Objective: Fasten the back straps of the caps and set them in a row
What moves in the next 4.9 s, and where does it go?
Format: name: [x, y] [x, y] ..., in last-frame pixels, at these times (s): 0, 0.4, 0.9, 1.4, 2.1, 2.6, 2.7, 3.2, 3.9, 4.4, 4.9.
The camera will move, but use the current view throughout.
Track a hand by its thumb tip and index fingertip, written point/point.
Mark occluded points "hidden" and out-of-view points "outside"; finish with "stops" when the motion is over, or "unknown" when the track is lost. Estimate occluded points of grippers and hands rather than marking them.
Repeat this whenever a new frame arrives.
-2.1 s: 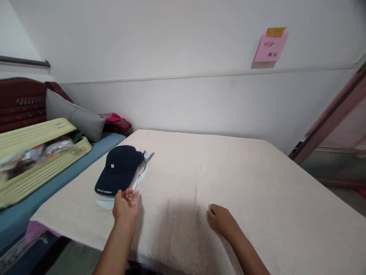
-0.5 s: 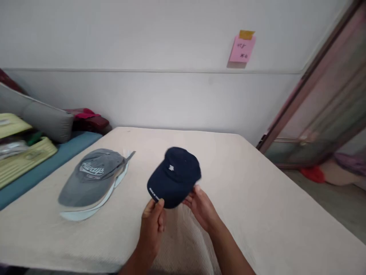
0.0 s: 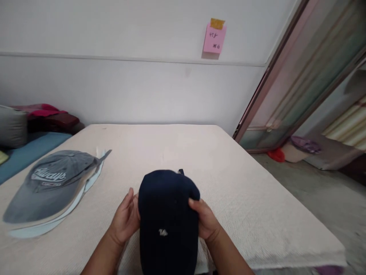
navy baseball cap: [169, 218] [160, 223] [160, 232] [164, 224] [169, 234] [171, 238] [171, 238] [172, 239] [172, 240] stops
left hand: [137, 188]/[148, 191] [135, 189]/[142, 189] [137, 201]/[142, 199] [152, 195]/[153, 193] [163, 192]/[168, 189] [168, 196]/[171, 199] [168, 195]/[170, 198] [166, 194]/[168, 195] [164, 196]/[169, 196] [164, 197]/[164, 200] [167, 199]/[168, 200]
right hand: [187, 202]/[179, 194] [192, 245]/[170, 218] [201, 211]/[190, 199] [193, 189]/[192, 187] [187, 182]/[183, 189] [171, 192]/[178, 197] [172, 192]/[178, 198] [178, 189]/[176, 199] [175, 198]/[176, 208] [174, 200]/[174, 206] [174, 198]/[178, 205]

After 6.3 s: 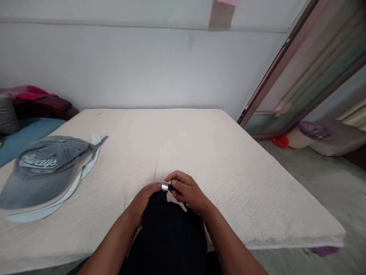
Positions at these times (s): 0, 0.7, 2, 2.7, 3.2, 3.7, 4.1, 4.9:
left hand: [164, 184]/[171, 190] [163, 185]/[170, 188] [170, 192]/[171, 198] [165, 190]/[166, 194] [166, 194]/[169, 193] [165, 194]/[168, 192] [167, 190]/[168, 192] [167, 203]/[170, 193]
right hand: [170, 181]/[167, 182] [173, 191]/[170, 185] [174, 188]/[172, 187] [176, 188]/[180, 192] [176, 187]/[180, 190] [175, 186]/[178, 190] [175, 188]/[177, 190] [171, 196]/[169, 192]

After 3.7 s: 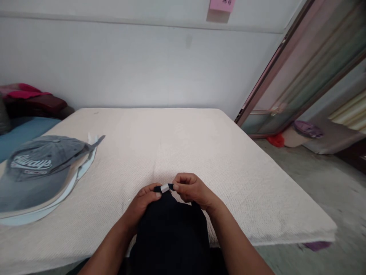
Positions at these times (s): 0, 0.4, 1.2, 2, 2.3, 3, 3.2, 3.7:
navy baseball cap: [172, 232] [172, 233] [174, 236] [169, 218] [174, 207] [170, 170] [196, 154] [232, 132]
left hand: [163, 193]/[166, 191] [165, 190]/[166, 191] [165, 203]/[168, 192] [150, 176]/[161, 180] [152, 182]/[160, 182] [145, 170]/[150, 164] [156, 173]/[164, 172] [161, 179]/[162, 177]
right hand: [173, 186]/[176, 189] [173, 187]/[175, 190] [170, 196]/[167, 192] [187, 178]/[184, 179] [198, 163]/[193, 170] [209, 180]/[205, 178] [225, 165]/[223, 165] [250, 140]/[247, 141]

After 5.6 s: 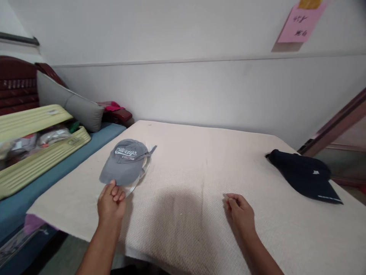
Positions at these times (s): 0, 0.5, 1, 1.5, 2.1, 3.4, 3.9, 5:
gray "Always" baseball cap: [125, 160] [214, 184] [253, 247] [246, 250] [247, 250] [269, 274] [269, 274] outside
left hand: [122, 180]/[115, 189] [199, 212]/[194, 221] [193, 195]/[200, 200] unknown
right hand: [226, 198]/[226, 196] [241, 187]/[225, 185] [258, 239]/[237, 220] [270, 222]/[256, 209] [254, 204]/[251, 198] [235, 205]/[239, 209] [245, 199]/[242, 207] [240, 208]/[243, 216]

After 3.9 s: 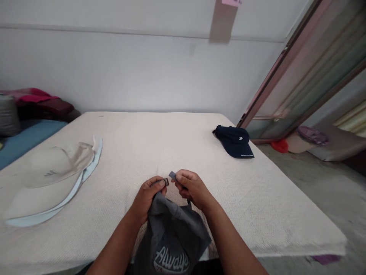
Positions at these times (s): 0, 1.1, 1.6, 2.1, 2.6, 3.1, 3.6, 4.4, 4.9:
left hand: [166, 182]/[166, 186] [166, 185]/[165, 191] [167, 187]/[167, 192] [166, 189]/[163, 196] [168, 189]/[169, 191] [169, 191]/[168, 193] [169, 191]/[167, 191] [180, 197]/[178, 199] [180, 195]/[177, 196]
right hand: [176, 175]/[176, 183] [171, 184]/[176, 190] [171, 188]/[176, 193] [172, 192]/[173, 194] [169, 193]/[168, 188] [176, 183]/[177, 181] [177, 185]/[178, 185] [182, 197]/[181, 194] [181, 192]/[182, 193]

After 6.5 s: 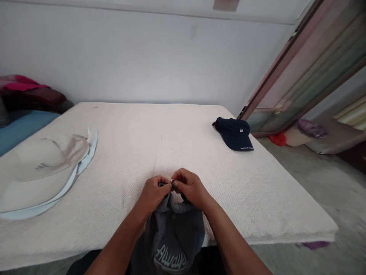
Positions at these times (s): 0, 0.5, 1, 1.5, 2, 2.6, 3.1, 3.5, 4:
left hand: [171, 185]/[170, 186] [170, 187]/[169, 188] [171, 189]/[169, 190] [171, 187]/[169, 189] [171, 185]/[169, 189] [169, 184]/[168, 187] [172, 181]/[169, 184] [165, 180]/[164, 187] [164, 181]/[168, 188]
right hand: [175, 183]/[174, 182] [175, 187]/[170, 184] [178, 193]/[172, 188] [176, 193]/[171, 188] [175, 191]/[169, 186] [173, 189]/[171, 185] [174, 187]/[171, 185] [175, 188]/[172, 184] [182, 177]/[181, 172]

